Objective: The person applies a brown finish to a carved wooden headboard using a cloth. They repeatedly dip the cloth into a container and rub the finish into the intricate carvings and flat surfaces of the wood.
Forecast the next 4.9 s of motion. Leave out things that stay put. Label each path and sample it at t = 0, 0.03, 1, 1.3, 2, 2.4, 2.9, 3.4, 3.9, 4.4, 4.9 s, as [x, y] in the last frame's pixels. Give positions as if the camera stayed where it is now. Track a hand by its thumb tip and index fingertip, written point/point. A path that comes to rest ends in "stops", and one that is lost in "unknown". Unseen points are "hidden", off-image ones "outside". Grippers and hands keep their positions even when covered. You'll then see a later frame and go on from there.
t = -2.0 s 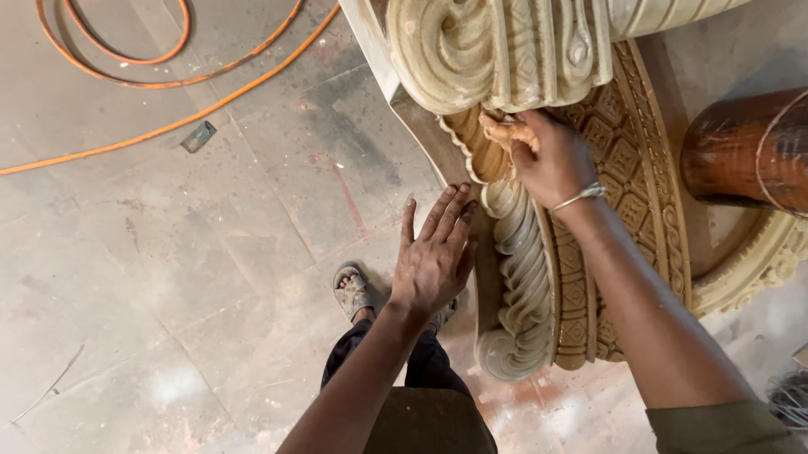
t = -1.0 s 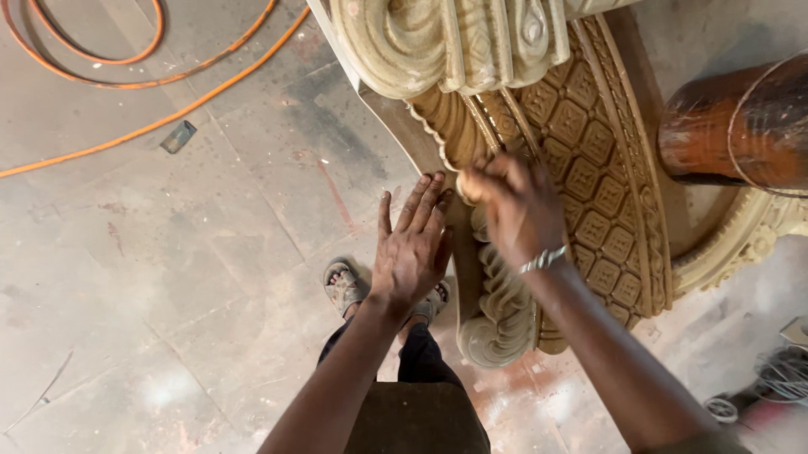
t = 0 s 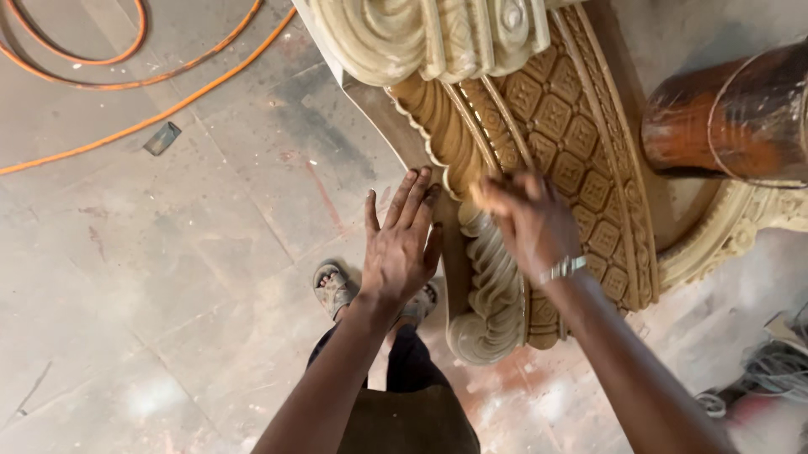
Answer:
orange-stained cloth: [484, 193] [487, 204] [495, 191] [489, 212] [500, 227] [493, 185] [487, 236] [505, 217] [495, 245] [501, 233] [509, 209]
left hand: [442, 226]/[435, 181] [441, 226]/[435, 182] [435, 224]/[434, 180] [434, 224]/[435, 177] [437, 221]/[436, 178] [438, 221]/[436, 175] [471, 275]/[450, 237] [484, 284]/[456, 247] [482, 280]/[447, 245] stops
right hand: [501, 212]/[485, 185] [501, 222]/[483, 194] [507, 208]/[493, 188] [501, 231]/[484, 216] [513, 251]/[504, 214] [511, 202]/[496, 183] [512, 250]/[492, 229] [514, 234]/[500, 213] [511, 263]/[495, 246] [511, 243]/[499, 225] [519, 225]/[512, 197]

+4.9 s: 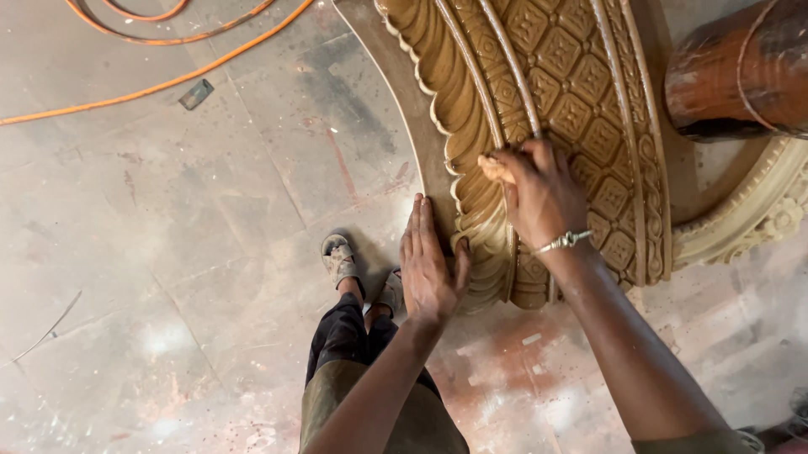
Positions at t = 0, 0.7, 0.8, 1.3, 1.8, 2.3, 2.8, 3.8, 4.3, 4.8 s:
orange-stained cloth: [496, 170] [486, 203] [472, 219] [501, 203] [465, 245] [486, 224] [487, 248] [500, 234] [496, 227] [487, 232]
left hand: [459, 241]/[420, 199] [431, 233]/[408, 203] [430, 231]/[407, 203] [425, 230]/[406, 204] [420, 227]/[404, 202] [428, 226]/[414, 199] [429, 231]/[415, 205] [432, 234]/[418, 204] [430, 232]/[419, 204] [421, 231]/[411, 203]
right hand: [506, 190]/[500, 158] [495, 212]/[484, 195] [485, 231]/[472, 216] [508, 213]/[496, 192] [473, 266]/[457, 239] [488, 238]/[486, 209] [489, 280]/[479, 255] [499, 254]/[491, 240] [499, 237]/[495, 220] [495, 251]/[490, 222]

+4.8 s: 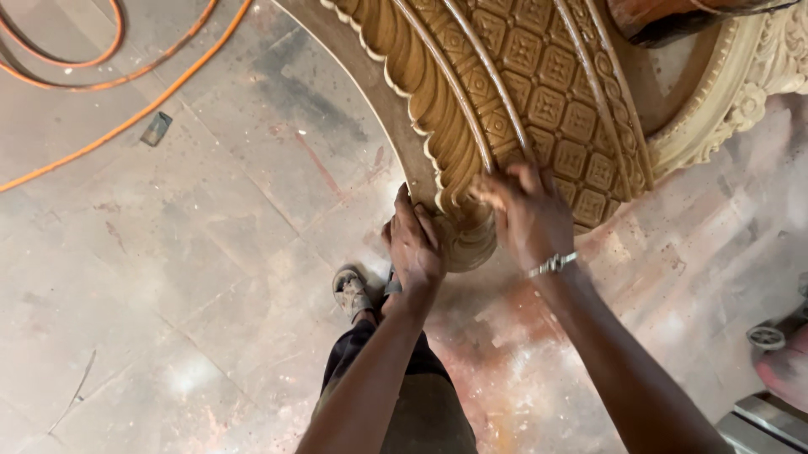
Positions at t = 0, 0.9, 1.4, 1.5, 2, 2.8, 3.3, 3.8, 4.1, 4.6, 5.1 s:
orange-stained cloth: [484, 189] [497, 220] [459, 239] [475, 227] [497, 222] [468, 235] [494, 231] [499, 247] [476, 264] [442, 241] [438, 239]
left hand: [420, 204]/[403, 180] [428, 229]/[411, 210] [431, 236]/[421, 229] [430, 235]/[421, 228] [431, 233]/[422, 230] [433, 231]/[410, 202] [434, 230]/[411, 196] [433, 233]/[411, 199] [431, 231]/[412, 200] [405, 236]/[427, 224] [386, 234]/[420, 222]
right hand: [496, 206]/[484, 178] [494, 229]/[487, 215] [471, 243]/[463, 228] [484, 221]/[476, 214] [498, 232]/[493, 207] [469, 239]/[467, 223] [489, 234]/[491, 218] [493, 249]/[500, 226] [469, 269]/[467, 249] [461, 238]/[438, 232] [451, 241]/[427, 237]

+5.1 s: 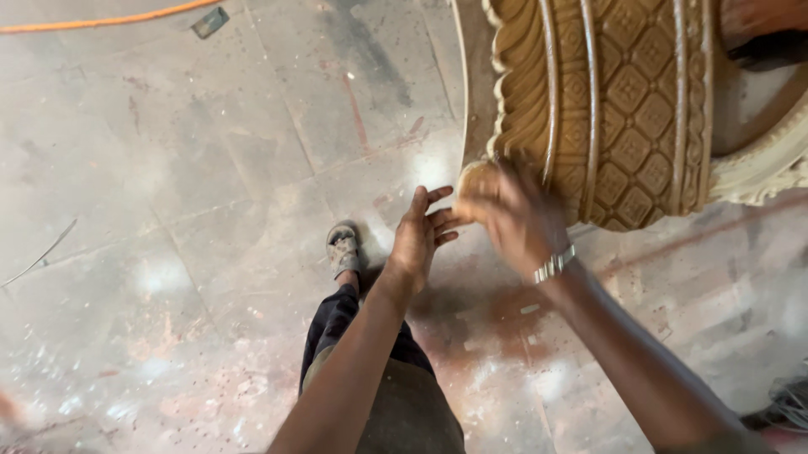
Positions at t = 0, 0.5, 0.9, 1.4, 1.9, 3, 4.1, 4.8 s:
orange-stained cloth: [472, 202] [474, 164] [512, 205] [535, 180] [564, 170] [541, 167] outside outside
left hand: [420, 185]/[452, 187] [406, 183]/[447, 188] [401, 182]/[443, 187] [408, 188]/[444, 192] [425, 188]/[450, 194] [450, 195]/[460, 204] [531, 118]/[527, 113] [485, 124]/[487, 120]
right hand: [484, 208]/[462, 197] [480, 177]/[462, 162] [525, 216]/[512, 195] [535, 204]/[541, 170] [558, 170]/[571, 138] [542, 193]/[558, 154] outside outside

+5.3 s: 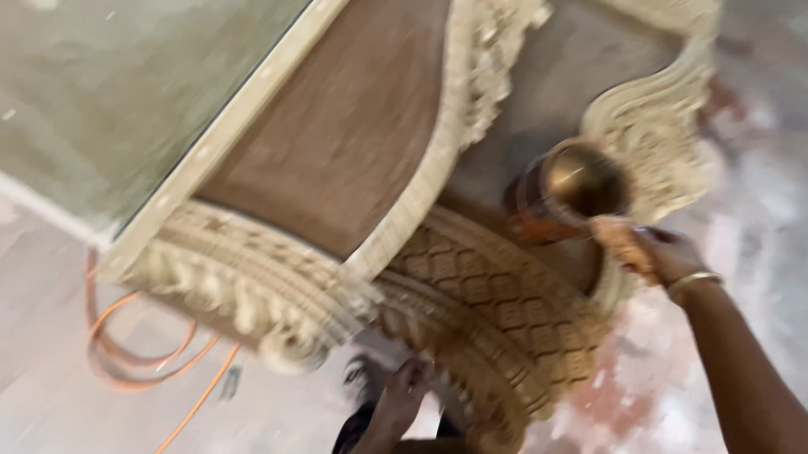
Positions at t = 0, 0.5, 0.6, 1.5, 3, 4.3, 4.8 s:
orange-stained cloth: [621, 243] [429, 332] [385, 321] [401, 320] [396, 309] [414, 321] [438, 326]
left hand: [426, 374]/[427, 359] [372, 359]/[378, 351] [368, 366]/[375, 357] [365, 385]/[372, 378] [376, 395]/[381, 388] [389, 392]/[394, 384] [394, 392]/[399, 384]
right hand: [633, 227]/[627, 231] [433, 345]/[435, 324] [394, 340]/[396, 315] [388, 324]/[391, 310] [393, 308]/[404, 300] [409, 321]/[424, 311] [431, 325]/[452, 313]

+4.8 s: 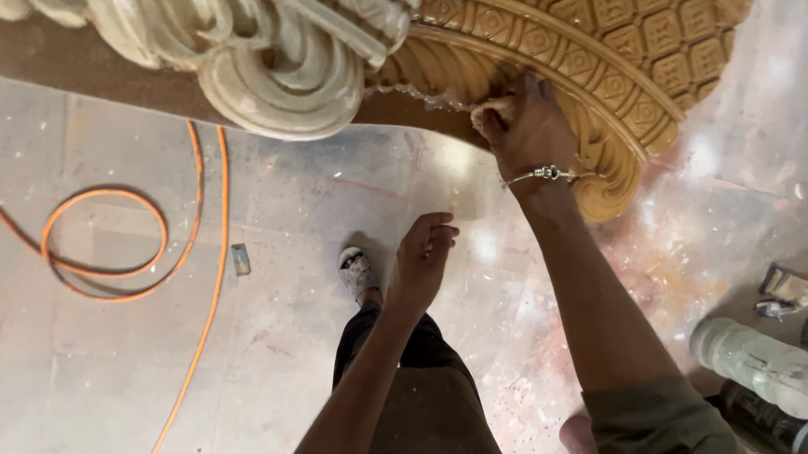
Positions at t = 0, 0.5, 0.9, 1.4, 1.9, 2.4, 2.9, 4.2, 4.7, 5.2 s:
orange-stained cloth: [492, 116] [503, 126] [515, 129] [524, 136] [574, 160] [533, 129] [538, 136] [549, 169] [532, 153] [558, 158]
left hand: [447, 232]/[450, 220] [435, 237]/[439, 224] [443, 237]/[447, 226] [451, 240]/[453, 229] [437, 245]/[441, 237] [454, 251]/[456, 241] [460, 259]/[461, 247] [457, 247]/[456, 236] [461, 247]/[463, 236] [461, 253]/[461, 243]
right hand: [481, 117]/[513, 85] [504, 137]/[512, 118] [515, 136]/[523, 123] [513, 129]/[545, 113] [591, 131]/[585, 126] [523, 118]/[551, 106] [540, 117]/[559, 107] [542, 177]/[563, 162] [527, 157]/[549, 146] [543, 153]/[581, 139]

